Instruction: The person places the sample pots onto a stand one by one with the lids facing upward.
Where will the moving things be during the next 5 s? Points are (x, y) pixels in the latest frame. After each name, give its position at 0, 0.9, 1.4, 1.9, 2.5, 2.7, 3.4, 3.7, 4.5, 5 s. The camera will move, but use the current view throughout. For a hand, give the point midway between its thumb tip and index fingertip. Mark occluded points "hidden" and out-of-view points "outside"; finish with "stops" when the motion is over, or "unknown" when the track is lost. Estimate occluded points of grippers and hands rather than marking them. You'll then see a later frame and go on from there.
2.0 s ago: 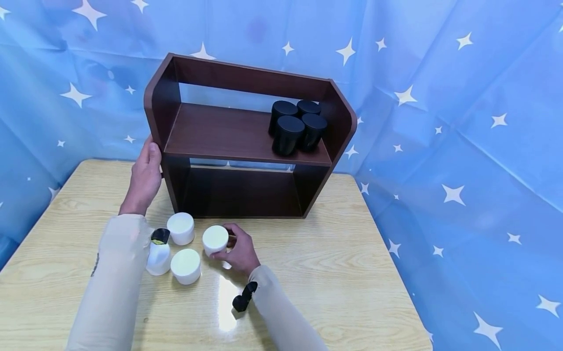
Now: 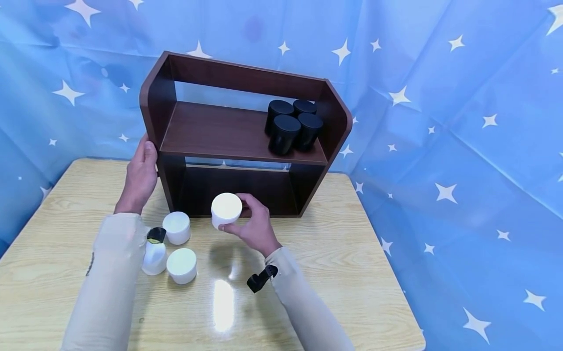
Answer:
white lidded sample pot: (226, 211) (224, 193) (223, 174) (219, 149) (211, 127) (208, 125) (211, 115) (204, 112) stops
right hand: (232, 212) (229, 193) (229, 176) (225, 149) (217, 126) (216, 123) (218, 113) (212, 110) (209, 109) (214, 108)

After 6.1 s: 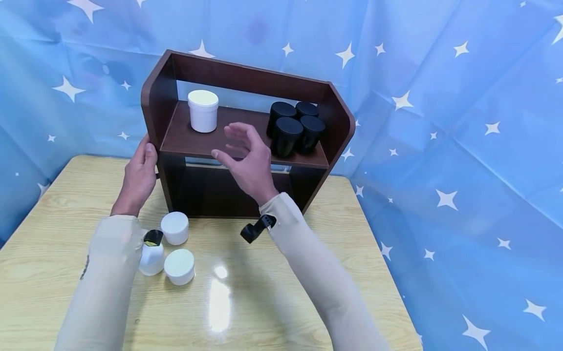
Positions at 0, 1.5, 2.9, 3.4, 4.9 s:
white lidded sample pot: (179, 267) (179, 267) (183, 264) (191, 263) (213, 241)
right hand: (226, 138) (190, 262) (190, 265) (196, 264) (219, 241)

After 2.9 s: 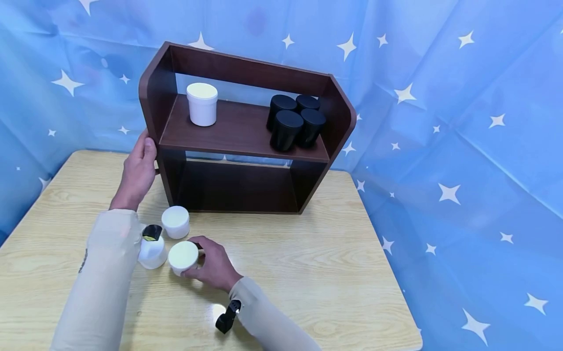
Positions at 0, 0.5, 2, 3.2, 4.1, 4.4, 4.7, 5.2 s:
white lidded sample pot: (184, 258) (191, 257) (213, 236) (220, 223) (224, 213) (225, 210) (227, 205) (229, 200)
right hand: (190, 259) (197, 259) (219, 236) (226, 224) (230, 214) (231, 211) (234, 205) (234, 200)

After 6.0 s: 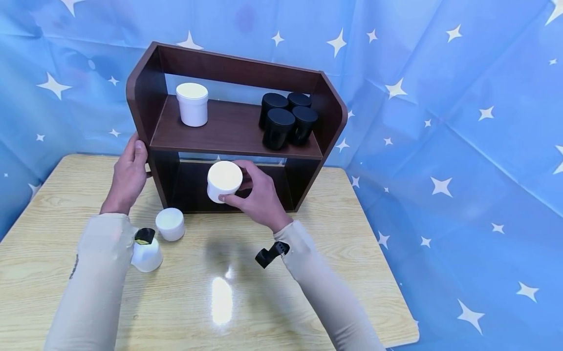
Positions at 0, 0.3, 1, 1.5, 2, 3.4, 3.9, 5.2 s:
white lidded sample pot: (224, 181) (229, 165) (236, 134) (233, 128) (229, 120) (227, 106) stops
right hand: (231, 181) (237, 163) (243, 131) (240, 124) (238, 117) (237, 102) (239, 101) (211, 147)

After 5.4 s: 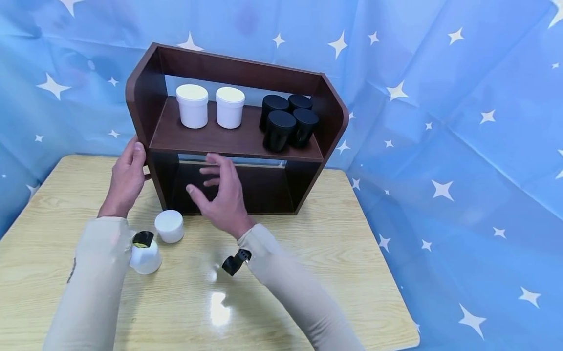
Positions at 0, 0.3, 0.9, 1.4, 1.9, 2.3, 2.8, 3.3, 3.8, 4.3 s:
white lidded sample pot: (145, 257) (145, 257) (145, 257) (145, 257) (145, 258) (145, 256) (148, 255) (172, 255) (183, 257) (196, 251)
right hand: (204, 171) (198, 203) (172, 247) (153, 261) (148, 262) (148, 258) (154, 258) (181, 257) (191, 259) (204, 253)

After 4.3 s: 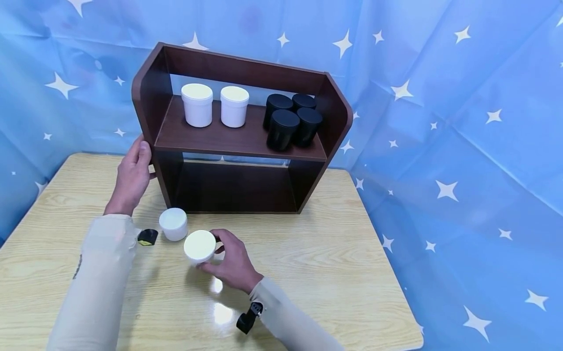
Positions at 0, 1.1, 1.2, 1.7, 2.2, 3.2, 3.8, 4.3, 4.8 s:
white lidded sample pot: (200, 249) (218, 209) (219, 203) (216, 174) (221, 141) (207, 125) (202, 124) stops
right hand: (207, 251) (225, 212) (226, 206) (225, 175) (230, 142) (216, 125) (212, 126) stops

